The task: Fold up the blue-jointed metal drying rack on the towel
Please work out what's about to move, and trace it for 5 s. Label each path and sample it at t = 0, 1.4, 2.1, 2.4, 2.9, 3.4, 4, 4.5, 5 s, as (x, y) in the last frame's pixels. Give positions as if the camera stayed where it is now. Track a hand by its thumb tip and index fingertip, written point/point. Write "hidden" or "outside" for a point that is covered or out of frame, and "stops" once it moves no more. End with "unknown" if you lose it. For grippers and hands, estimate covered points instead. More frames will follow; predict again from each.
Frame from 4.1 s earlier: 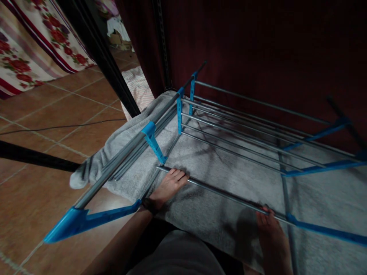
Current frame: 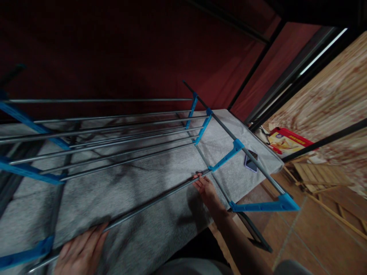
silver metal rod: (143, 207) (141, 209) (159, 200) (158, 200) (153, 205) (156, 202) (156, 200) (154, 203) (149, 207)
metal rack with blue joints: (143, 155) (143, 155) (143, 155) (143, 155) (143, 155) (139, 163) stops
left hand: (100, 240)/(107, 226) (104, 240)/(109, 227) (99, 238)/(107, 222) (99, 240)/(108, 220) (99, 238)/(109, 221) (53, 266)/(32, 266) (49, 267)/(51, 253) (48, 266)/(51, 253) (51, 268)/(55, 253)
right hand: (200, 176)/(200, 176) (190, 182)/(189, 182) (194, 186)/(192, 185) (183, 191)/(182, 197) (145, 216)/(136, 213) (150, 212)/(137, 213) (153, 210)/(137, 213) (132, 227)/(110, 226) (56, 262)/(56, 256)

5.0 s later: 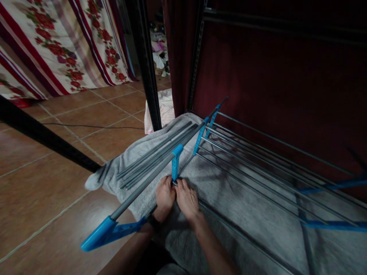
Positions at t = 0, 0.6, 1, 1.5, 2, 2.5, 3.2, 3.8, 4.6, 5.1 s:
silver metal rod: (225, 220) (225, 219) (225, 219) (226, 218) (227, 219) (227, 219) (228, 221) (231, 221) (233, 224) (233, 224)
left hand: (171, 186)/(175, 181) (172, 183)/(174, 180) (173, 183)/(174, 179) (173, 183)/(175, 178) (173, 184)/(175, 179) (172, 184)/(174, 179) (173, 183)/(175, 180) (174, 183)/(174, 176) (202, 206)/(204, 199) (204, 208)/(200, 203)
right hand: (176, 187)/(175, 183) (180, 187)/(176, 185) (179, 186)/(176, 184) (179, 185)/(175, 183) (179, 185)/(175, 183) (179, 185)/(175, 183) (179, 186)/(176, 181) (217, 218)/(213, 206) (245, 245)/(248, 237) (246, 244)/(248, 238)

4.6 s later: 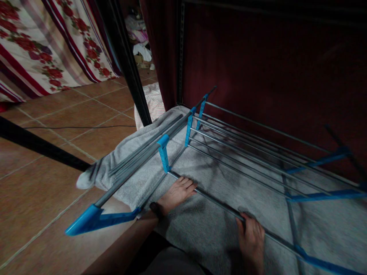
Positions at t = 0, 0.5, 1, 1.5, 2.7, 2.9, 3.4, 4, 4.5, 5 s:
silver metal rod: (225, 207) (225, 207) (223, 205) (218, 200) stops
right hand: (236, 223)/(239, 217) (237, 222)/(239, 217) (238, 221)/(237, 216) (254, 227)/(249, 220) (278, 241)/(276, 244) (278, 239)/(274, 238) (275, 233)/(270, 234) stops

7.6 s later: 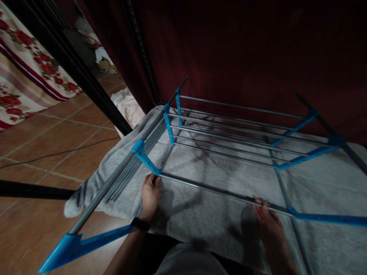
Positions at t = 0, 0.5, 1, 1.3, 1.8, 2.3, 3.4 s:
right hand: (264, 207)/(264, 206) (263, 207)/(263, 206) (256, 203)/(251, 206) (225, 202)/(222, 198) (192, 187)/(187, 183) (191, 187)/(186, 183) (190, 185)/(185, 182)

